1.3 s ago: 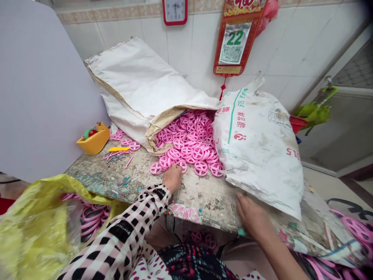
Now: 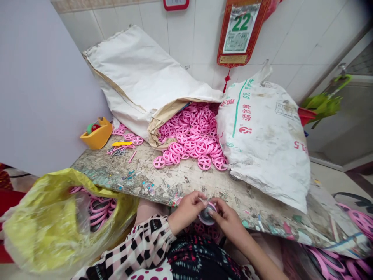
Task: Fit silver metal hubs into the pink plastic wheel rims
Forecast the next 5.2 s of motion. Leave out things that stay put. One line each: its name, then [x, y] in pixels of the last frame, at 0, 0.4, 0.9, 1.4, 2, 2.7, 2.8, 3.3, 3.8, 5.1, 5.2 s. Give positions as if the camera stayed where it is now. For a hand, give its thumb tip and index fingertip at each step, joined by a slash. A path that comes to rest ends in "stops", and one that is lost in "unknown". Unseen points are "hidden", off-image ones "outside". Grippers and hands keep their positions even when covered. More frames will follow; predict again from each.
bunch of pink wheel rims: [203, 145] [203, 145] [199, 146] [192, 145] [194, 161] [197, 166] [196, 166] [194, 166] [197, 166] stops
pink wheel rim: hidden hidden hidden hidden hidden hidden hidden hidden [198, 184] [219, 187] [214, 190]
left hand: [207, 204]/[206, 200] [191, 185]/[193, 181] [191, 187]/[193, 183] [189, 186]/[192, 183] [198, 194]/[196, 177] [197, 194]/[197, 180] [197, 195]/[198, 181] [197, 196]/[199, 186] [194, 193]/[197, 191] [217, 184]/[215, 182] [217, 188]/[214, 186]
right hand: [210, 211]/[208, 207] [222, 204]/[218, 199] [203, 153]/[207, 145] [197, 144]/[204, 138] [192, 160]/[199, 151] [230, 193]/[234, 182] [226, 192]/[232, 180] [210, 193]/[210, 180] [232, 177]/[237, 172] [226, 189]/[228, 188] [220, 192]/[220, 191]

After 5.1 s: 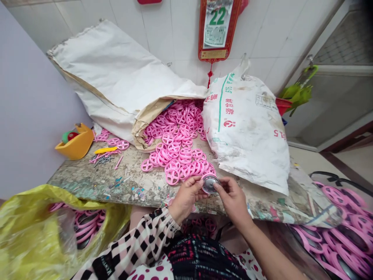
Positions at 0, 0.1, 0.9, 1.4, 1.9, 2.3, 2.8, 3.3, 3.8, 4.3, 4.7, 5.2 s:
pink wheel rim: [209, 184] [204, 187] [209, 230] hidden hidden hidden hidden hidden hidden hidden hidden hidden
silver metal hub: [210, 184] [205, 188] [210, 232] hidden hidden hidden hidden hidden hidden hidden hidden hidden
pink wheel rim: hidden hidden [196, 185] [196, 185] [195, 192] [200, 190] [205, 199] [208, 226] hidden hidden hidden hidden
silver metal hub: hidden hidden hidden hidden [228, 182] [217, 185] [205, 201] [208, 228] hidden hidden hidden hidden
pink wheel rim: hidden hidden hidden hidden [197, 184] [197, 184] [197, 184] [197, 184] [196, 189] [198, 192] [201, 196] [203, 205]
silver metal hub: hidden hidden hidden hidden hidden hidden [223, 176] [223, 176] [222, 176] [207, 190] [202, 198] [203, 207]
left hand: [205, 181]/[204, 179] [205, 185]/[204, 183] [189, 194]/[193, 191] [194, 197]/[192, 198] [193, 196]/[193, 182] [200, 190]/[198, 188] [205, 196]/[204, 194] [195, 197]/[198, 189] [196, 195]/[194, 195] [198, 198]/[197, 187] [203, 197]/[199, 191] [206, 203]/[200, 200]
right hand: [215, 184]/[217, 182] [209, 188]/[210, 186] [213, 229]/[207, 222] [235, 174]/[240, 167] [226, 186]/[227, 175] [219, 182]/[218, 178] [206, 197]/[204, 192] [209, 223]/[206, 219] [220, 181]/[221, 174] [216, 186]/[211, 181] [208, 194]/[203, 189] [206, 199]/[206, 198]

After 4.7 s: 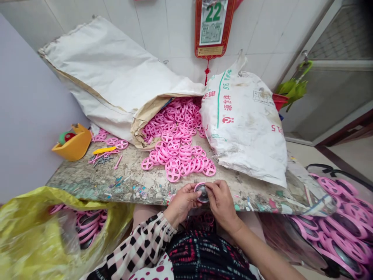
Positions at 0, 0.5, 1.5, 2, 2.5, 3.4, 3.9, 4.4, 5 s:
pink wheel rim: [202, 192] [204, 200] hidden hidden hidden hidden hidden hidden hidden
silver metal hub: [203, 194] [204, 202] hidden hidden hidden hidden hidden hidden hidden
pink wheel rim: hidden hidden [172, 175] [172, 175] [172, 175] [172, 176] [179, 183] [193, 194] [198, 202]
silver metal hub: hidden hidden hidden hidden hidden [232, 171] [209, 186] [194, 196] [198, 202]
left hand: [203, 193]/[200, 187] [207, 198]/[201, 196] [206, 229]/[214, 215] unknown
right hand: [208, 189]/[204, 185] [207, 194]/[206, 194] unknown

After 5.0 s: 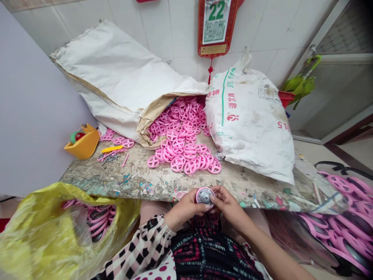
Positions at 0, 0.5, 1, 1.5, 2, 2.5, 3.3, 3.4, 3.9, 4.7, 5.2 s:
silver metal hub: [205, 198] [209, 204] hidden hidden hidden hidden hidden hidden hidden hidden hidden
pink wheel rim: [177, 164] [177, 164] [177, 164] [177, 164] [177, 164] [177, 164] [185, 186] [193, 190] [203, 195] hidden hidden
silver metal hub: hidden hidden hidden hidden hidden hidden [227, 181] [214, 184] [203, 195] hidden hidden
left hand: [212, 207]/[209, 195] [207, 205]/[207, 211] [190, 186]/[192, 182] [191, 188]/[193, 182] [191, 189]/[193, 184] [178, 168]/[175, 159] [186, 181]/[187, 181] [192, 182]/[193, 184] [204, 193]/[203, 189] [189, 186]/[191, 181] [189, 187]/[191, 182]
right hand: [209, 196]/[210, 194] [212, 209]/[214, 205] [232, 197]/[228, 196] [248, 184]/[249, 182] [226, 167]/[224, 163] unknown

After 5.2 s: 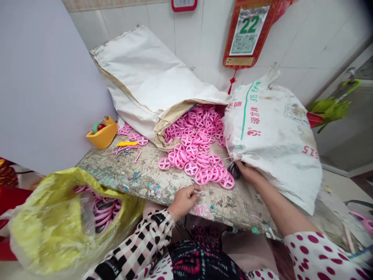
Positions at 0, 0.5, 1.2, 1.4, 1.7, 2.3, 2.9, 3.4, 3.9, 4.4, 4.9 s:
bunch of pink wheel rims: [204, 166] [204, 166] [204, 166] [205, 167] [196, 173] [199, 173] stops
bunch of silver metal hubs: [234, 169] [236, 176] [267, 202] [258, 200] stops
pink wheel rim: hidden hidden hidden hidden hidden [215, 181] [215, 182] [220, 199] [216, 212] [216, 232] hidden
silver metal hub: hidden hidden hidden hidden [228, 187] [227, 191] [226, 205] [224, 201] [217, 215] [215, 235] hidden
left hand: [198, 196]/[201, 191] [198, 197]/[201, 193] [201, 200]/[203, 196] [201, 198]/[201, 193] [200, 195]/[201, 193] [200, 199]/[201, 196] [217, 187]/[217, 176] [222, 199]/[218, 197] [221, 211]/[218, 208] [182, 191]/[184, 188] [179, 188]/[177, 188]
right hand: [234, 160]/[238, 150] [235, 182]/[237, 169] [231, 197]/[233, 182] [215, 184]/[222, 168] [199, 184]/[198, 171] [229, 193]/[228, 184] [229, 203]/[230, 200] [231, 202]/[232, 203] [220, 211]/[220, 207] [226, 237]/[220, 228] [258, 210]/[258, 201]

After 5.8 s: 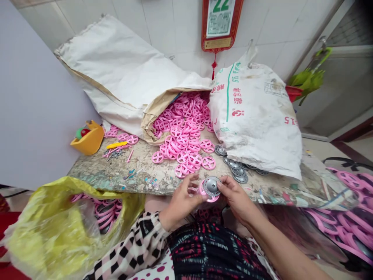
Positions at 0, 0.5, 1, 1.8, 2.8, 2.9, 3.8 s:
silver metal hub: [212, 186] [207, 192] [208, 200] hidden hidden hidden hidden
pink wheel rim: [182, 170] [182, 170] [182, 170] [181, 171] [198, 176] [200, 179] [215, 210]
silver metal hub: [239, 173] [239, 173] [239, 173] [238, 173] [204, 174] [201, 180] [216, 212]
left hand: [206, 196]/[203, 180] [207, 190]/[204, 186] [209, 195]/[206, 190] [175, 179]/[175, 180] [196, 175]/[192, 173] [200, 179]/[198, 175] [182, 179]/[184, 178]
right hand: [215, 182]/[217, 186] [212, 189]/[212, 182] [209, 196]/[209, 195] [237, 173]/[238, 171] [207, 175]/[205, 169] [205, 181]/[201, 174] [218, 210]/[211, 205]

